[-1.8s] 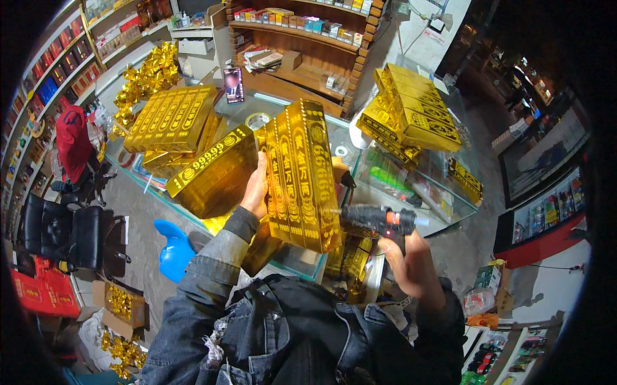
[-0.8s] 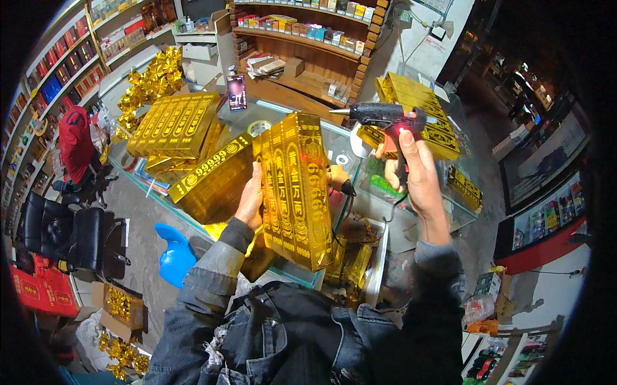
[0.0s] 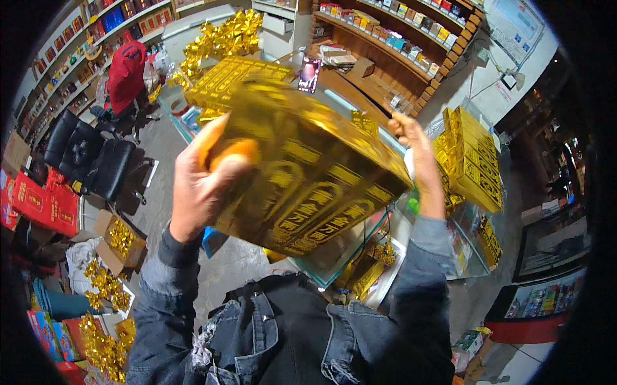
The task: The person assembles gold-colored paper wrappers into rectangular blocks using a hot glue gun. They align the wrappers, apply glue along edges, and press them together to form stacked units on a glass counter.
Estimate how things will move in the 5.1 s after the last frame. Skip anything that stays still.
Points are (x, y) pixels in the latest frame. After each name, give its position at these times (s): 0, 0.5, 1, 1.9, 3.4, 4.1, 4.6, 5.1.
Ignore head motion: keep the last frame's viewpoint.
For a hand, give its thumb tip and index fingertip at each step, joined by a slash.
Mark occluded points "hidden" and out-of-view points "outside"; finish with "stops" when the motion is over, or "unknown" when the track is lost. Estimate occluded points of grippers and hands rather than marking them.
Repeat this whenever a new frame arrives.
gold paper block panel: (304, 173) (343, 167) (339, 217) (329, 217) stops
left hand: (244, 154)/(235, 118) (238, 223)/(206, 185) (272, 249)/(268, 221) (274, 244)/(267, 218) stops
right hand: (404, 130)/(394, 121) (400, 214)/(408, 190) (378, 248)/(381, 231) (370, 237)/(374, 225) (368, 238)/(376, 223) (369, 237)/(372, 227) (364, 239)/(367, 230) (367, 241)/(366, 231)

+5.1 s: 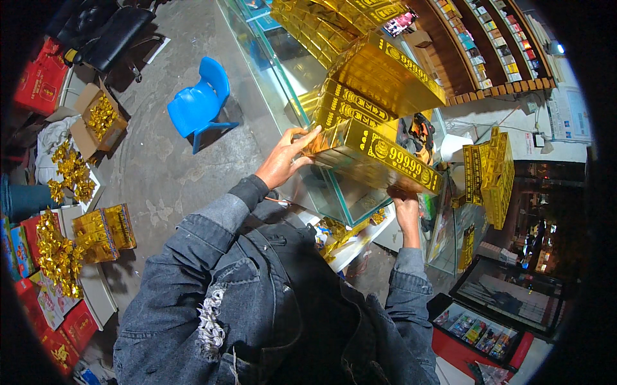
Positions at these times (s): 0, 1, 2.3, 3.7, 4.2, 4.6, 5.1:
gold paper block panel: (376, 159) (371, 157) (416, 170) (421, 161) (425, 163) (360, 156) (359, 157)
left hand: (310, 163)/(320, 127) (310, 161)/(315, 134) (344, 110)/(350, 101) (320, 124)/(320, 117) (306, 114)/(319, 101) (285, 125)/(290, 120) (285, 129)/(293, 130)
right hand: (392, 195)/(393, 186) (384, 194)/(388, 186) (413, 158)/(414, 147) (430, 175)/(411, 165) (436, 181)/(425, 160) (383, 191)/(371, 182) (371, 193)/(365, 192)

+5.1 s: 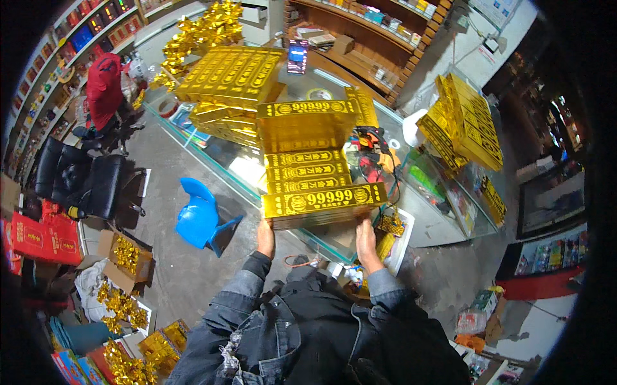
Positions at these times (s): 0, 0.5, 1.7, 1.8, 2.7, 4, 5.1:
black hot glue gun: (369, 137) (369, 137) hidden hidden (369, 139) (301, 212) (317, 231)
gold paper block panel: (230, 73) (230, 73) (282, 60) (313, 62) (151, 162) (218, 210) (225, 203)
left hand: (261, 213)/(271, 207) (234, 131)/(219, 100) (327, 140)/(361, 101) (294, 112)/(237, 41) (142, 210)/(155, 193) (206, 242)/(225, 232) (213, 231)/(235, 224)
right hand: (366, 219)/(360, 222) (403, 213)/(395, 205) (364, 144)/(394, 101) (393, 135)/(415, 106) (374, 148)/(379, 149) (314, 234)/(326, 210) (321, 256)/(331, 243)

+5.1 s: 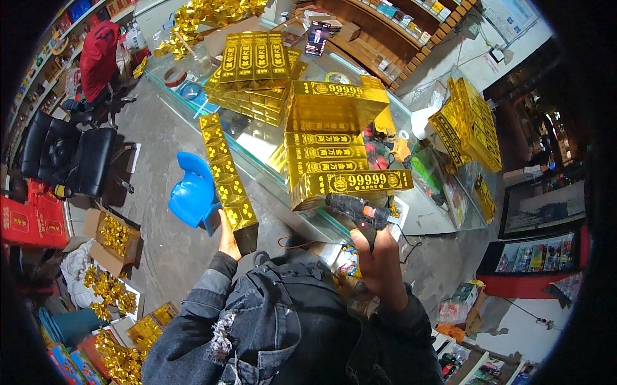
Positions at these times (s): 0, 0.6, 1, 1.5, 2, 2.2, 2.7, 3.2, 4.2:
black hot glue gun: (361, 212) (378, 211) (393, 212) (415, 211) (429, 208) (429, 209) (431, 194) (417, 192) (357, 196)
gold paper block panel: (228, 180) (233, 178) (236, 178) (236, 177) (226, 173) (204, 173) (260, 87) (276, 65) (258, 75)
left hand: (219, 209)/(243, 203) (224, 209)/(247, 207) (229, 209)/(249, 206) (234, 210)/(249, 206) (229, 207)/(242, 196) (216, 190)/(232, 173) (228, 121)/(252, 112) (266, 116)/(274, 108) (260, 123)/(263, 113)
right hand: (355, 236)/(361, 224) (372, 230)/(381, 212) (382, 232)/(390, 224) (407, 228)/(412, 224) (420, 225)/(426, 216) (421, 223)/(428, 216) (422, 210)/(434, 196) (406, 209)/(421, 193) (349, 215)/(359, 193)

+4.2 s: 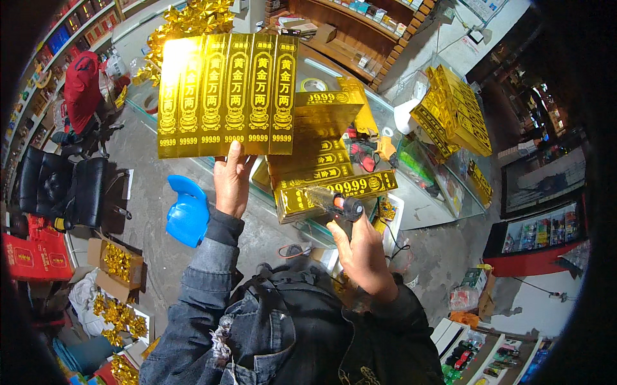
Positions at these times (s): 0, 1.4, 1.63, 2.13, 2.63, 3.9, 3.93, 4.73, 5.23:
black hot glue gun: (337, 205) (402, 203) (418, 201) (421, 203) (420, 194) (357, 203) (357, 203) (336, 219) (356, 208)
gold paper block panel: (228, 95) (225, 92) (227, 91) (228, 91) (225, 93) (214, 96) stops
left hand: (234, 144)/(238, 132) (227, 142)/(231, 130) (227, 142)/(232, 130) (224, 143)/(235, 131) (224, 144)/(231, 131) (223, 146)/(226, 135) stops
right hand: (332, 226)/(339, 203) (397, 221)/(406, 201) (410, 218)/(418, 205) (415, 221)/(425, 204) (413, 212)/(424, 195) (355, 225)/(362, 202) (355, 225)/(362, 203) (336, 241)/(340, 217) (356, 229)/(362, 207)

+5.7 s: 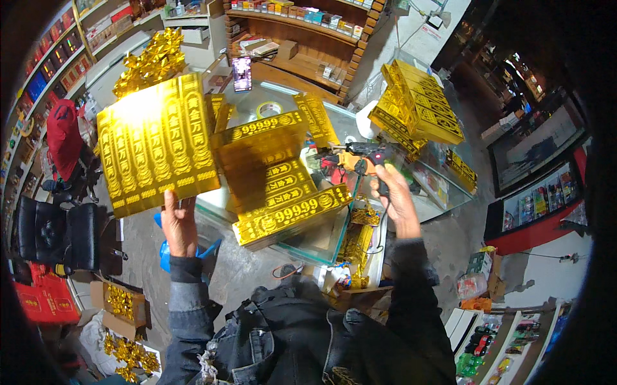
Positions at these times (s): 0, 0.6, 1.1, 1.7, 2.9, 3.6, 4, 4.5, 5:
black hot glue gun: (366, 153) (327, 137) hidden hidden hidden hidden hidden hidden hidden
gold paper block panel: (158, 144) (160, 150) (273, 138) (281, 159) (276, 162) (277, 163) (278, 164) (274, 157) (275, 158)
left hand: (164, 195)/(173, 181) (146, 211)/(158, 196) (204, 156)/(221, 151) (228, 168)/(237, 164) (229, 213)/(240, 198) (223, 213)/(236, 200) (222, 212)/(234, 196) (243, 231)/(222, 204) (245, 232)/(226, 206)
right hand: (380, 165)/(377, 167) (333, 130)/(340, 131) (367, 124)/(349, 124) (363, 164)/(349, 162) (355, 163)/(344, 160) stops

